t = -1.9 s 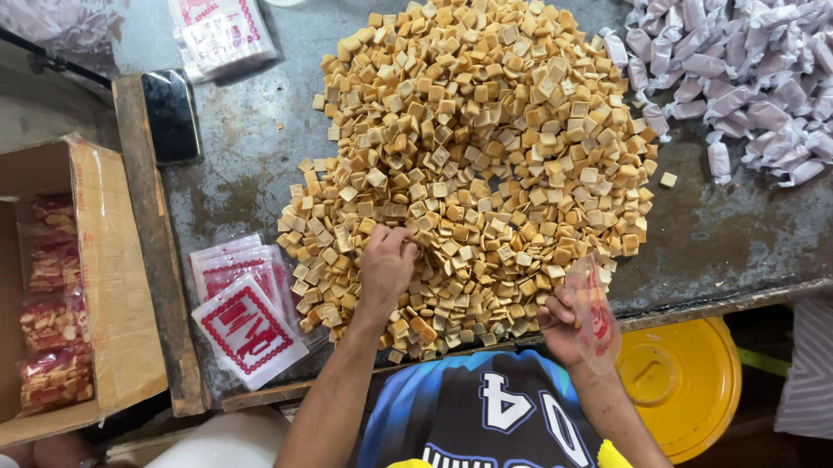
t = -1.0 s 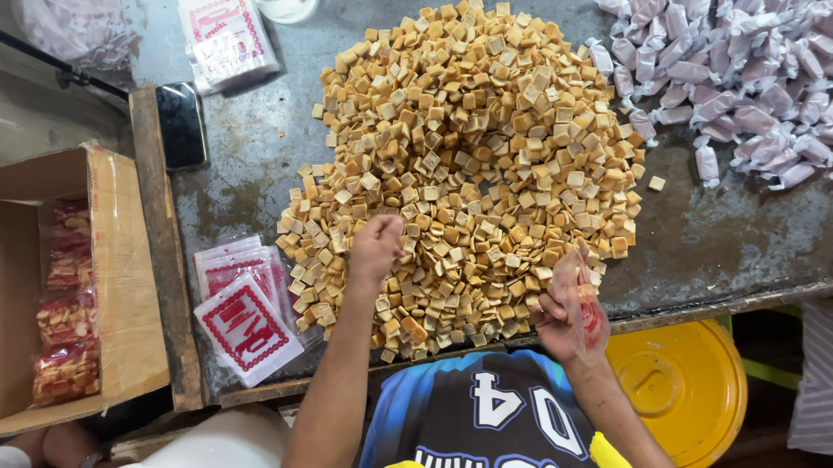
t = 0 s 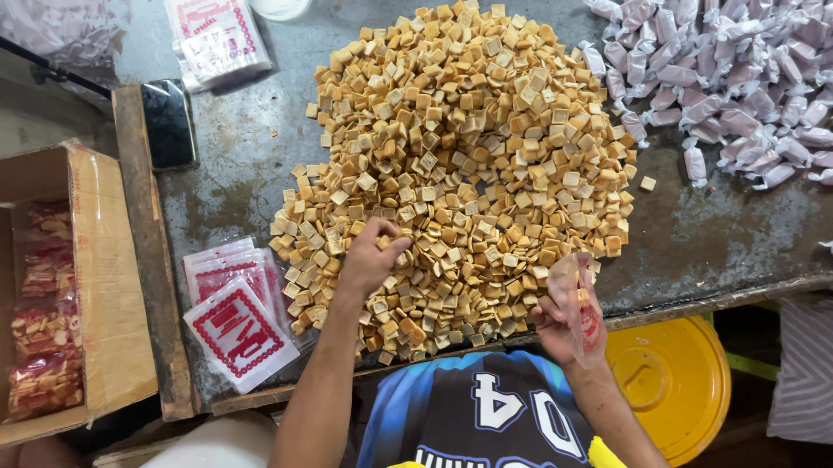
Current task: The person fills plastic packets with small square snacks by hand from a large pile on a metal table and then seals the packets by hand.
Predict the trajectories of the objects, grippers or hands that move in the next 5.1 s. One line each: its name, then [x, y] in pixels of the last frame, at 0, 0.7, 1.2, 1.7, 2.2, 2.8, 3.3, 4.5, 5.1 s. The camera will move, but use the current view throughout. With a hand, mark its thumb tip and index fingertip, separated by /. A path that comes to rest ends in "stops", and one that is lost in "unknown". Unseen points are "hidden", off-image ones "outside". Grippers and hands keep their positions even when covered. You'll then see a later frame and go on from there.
clear plastic packet with red print: [581, 308] [597, 302] [592, 294] [579, 303] [585, 312] [578, 303] [598, 297] [500, 287] [540, 300]
left hand: [410, 240]/[399, 234] [379, 224]/[376, 205] [423, 236]/[420, 228] [416, 225]/[414, 220] [418, 227]/[422, 219] [421, 269]/[410, 263] [426, 262]/[416, 250] [485, 293]/[488, 277] [401, 257]/[410, 246]
right hand: [590, 277]/[566, 279] [603, 267]/[583, 264] [596, 259]/[577, 265] [585, 266]/[563, 273] [597, 282]/[573, 278] [587, 261]/[565, 269] [604, 253]/[585, 267] [520, 300]/[515, 262] [557, 263]/[527, 265]

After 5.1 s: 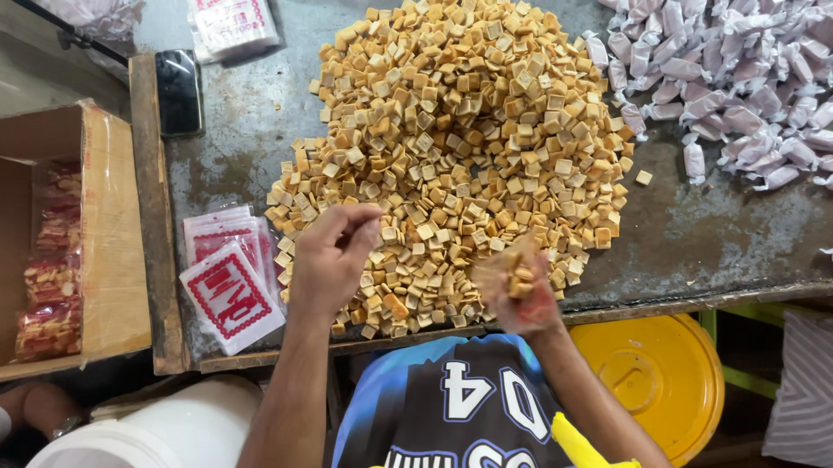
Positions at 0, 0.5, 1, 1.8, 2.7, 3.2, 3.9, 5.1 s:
clear plastic packet with red print: [519, 286] [560, 298] [567, 299] [583, 288] [577, 289] [568, 296] [587, 287] [582, 283]
left hand: [373, 225]/[383, 216] [423, 245]/[425, 237] [396, 203]/[394, 201] [401, 221]/[400, 213] [401, 228]/[396, 223] [361, 211]/[363, 200] [396, 214]/[381, 215] [386, 209]/[390, 221]
right hand: [540, 251]/[508, 250] [573, 283]/[540, 271] [572, 293]/[543, 283] [597, 280]/[567, 265] [591, 275]/[561, 268] [584, 282]/[557, 273] [600, 274]/[574, 269] [591, 268]/[564, 264]

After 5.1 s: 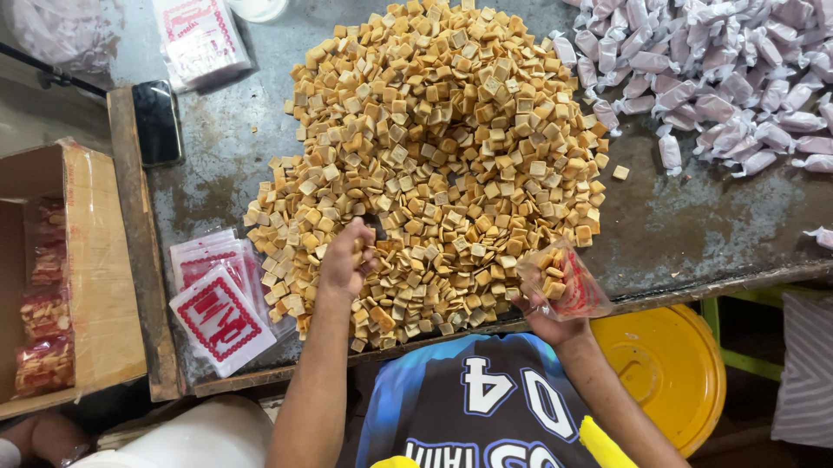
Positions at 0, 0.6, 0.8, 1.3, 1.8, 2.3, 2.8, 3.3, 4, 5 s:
clear plastic packet with red print: [565, 281] [550, 298] [553, 297] [572, 290] [574, 273] [567, 279] [559, 288] [564, 297] [540, 268] [484, 256]
left hand: [364, 222]/[369, 233] [375, 254]/[376, 257] [360, 237]/[358, 238] [399, 239]/[391, 231] [371, 237]/[368, 229] [384, 239]/[377, 235] [382, 233]/[379, 229] [378, 229]/[378, 224] [408, 247]/[399, 245] [386, 241]/[399, 231]
right hand: [573, 265]/[546, 264] [563, 282]/[533, 279] [563, 286]/[535, 279] [579, 274]/[553, 270] [583, 260]/[557, 261] [571, 271]/[548, 262] [570, 275]/[544, 276] [573, 281]/[547, 282] [585, 244]/[541, 245] [517, 272]/[507, 254]

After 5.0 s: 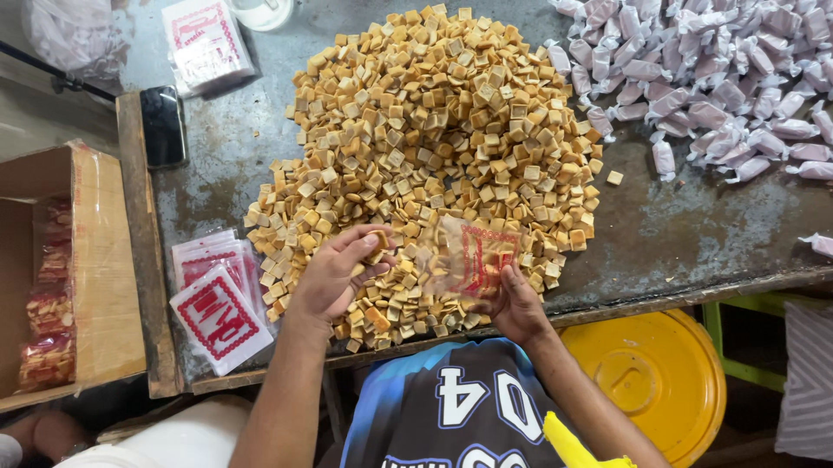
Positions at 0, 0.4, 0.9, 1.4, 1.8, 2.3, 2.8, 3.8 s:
clear plastic packet with red print: [476, 257] [447, 255] [500, 271] [517, 275] [533, 268] [555, 260] [544, 263] [525, 280]
left hand: [373, 239]/[387, 229] [422, 249]/[451, 233] [380, 253]/[373, 237] [330, 228]/[326, 229] [363, 235]/[358, 239] [354, 222]/[358, 228] [386, 248]/[385, 232] [342, 224]/[343, 228]
right hand: [508, 274]/[499, 256] [476, 265]/[460, 248] [518, 286]/[500, 264] [541, 290]/[512, 270] [564, 282]/[535, 267] [585, 273]/[556, 259] [576, 272]/[547, 259] [550, 298]/[522, 278]

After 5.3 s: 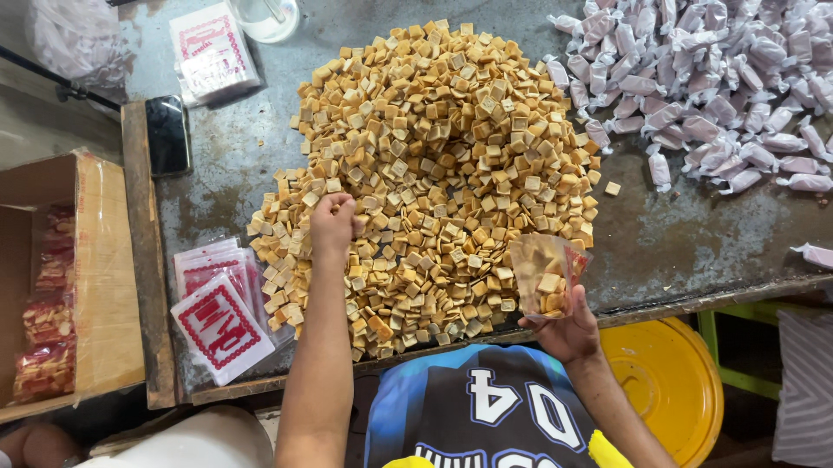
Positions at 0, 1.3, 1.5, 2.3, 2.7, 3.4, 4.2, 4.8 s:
clear plastic packet with red print: [547, 277] [540, 298] [523, 291] [527, 279] [528, 282] [518, 301] [523, 292] [544, 283]
left hand: [351, 201]/[348, 199] [363, 206]/[355, 204] [382, 233]/[380, 224] [532, 305]/[544, 287] [395, 238]/[384, 230] [373, 229]/[371, 224] [368, 228]/[357, 223] [378, 202]/[366, 199]
right hand: [580, 287]/[559, 264] [576, 299]/[538, 283] [566, 290]/[532, 278] [538, 283]/[521, 260] [555, 290]/[534, 267] [542, 315]/[523, 290] [549, 303]/[527, 280] [570, 293]/[547, 272]

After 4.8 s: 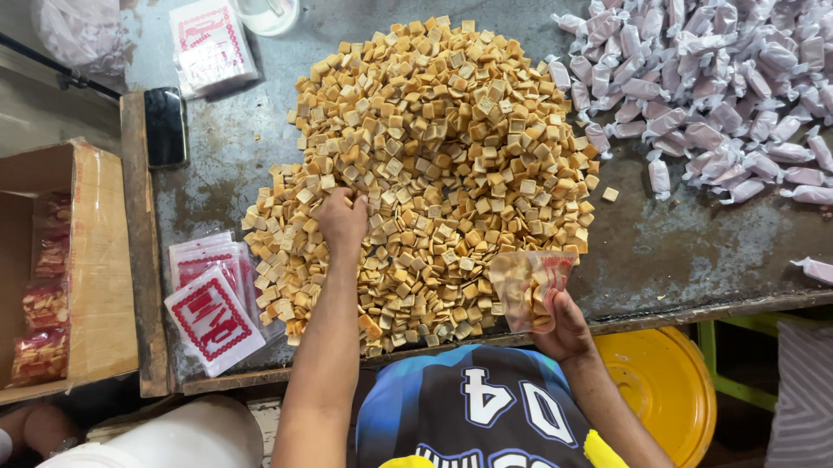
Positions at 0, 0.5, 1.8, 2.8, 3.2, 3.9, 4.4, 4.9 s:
clear plastic packet with red print: [531, 289] [520, 289] [494, 287] [501, 277] [489, 290] [509, 282] [502, 294] [488, 267]
handful of square golden snacks: [351, 200] [318, 217] [328, 228] [374, 251] [348, 270] hidden hidden hidden
left hand: [370, 201]/[358, 196] [310, 195]/[314, 195] [323, 207]/[332, 211] [378, 255]/[374, 248] [346, 248]/[352, 252] [434, 258]/[430, 246] [381, 249]/[382, 245] [480, 259]/[476, 244]
right hand: [557, 300]/[535, 278] [548, 302]/[530, 278] [520, 300]/[512, 288] [531, 287]/[516, 276] [516, 289]/[504, 282] [532, 305]/[510, 282] [542, 300]/[514, 273] [506, 272]/[498, 265]

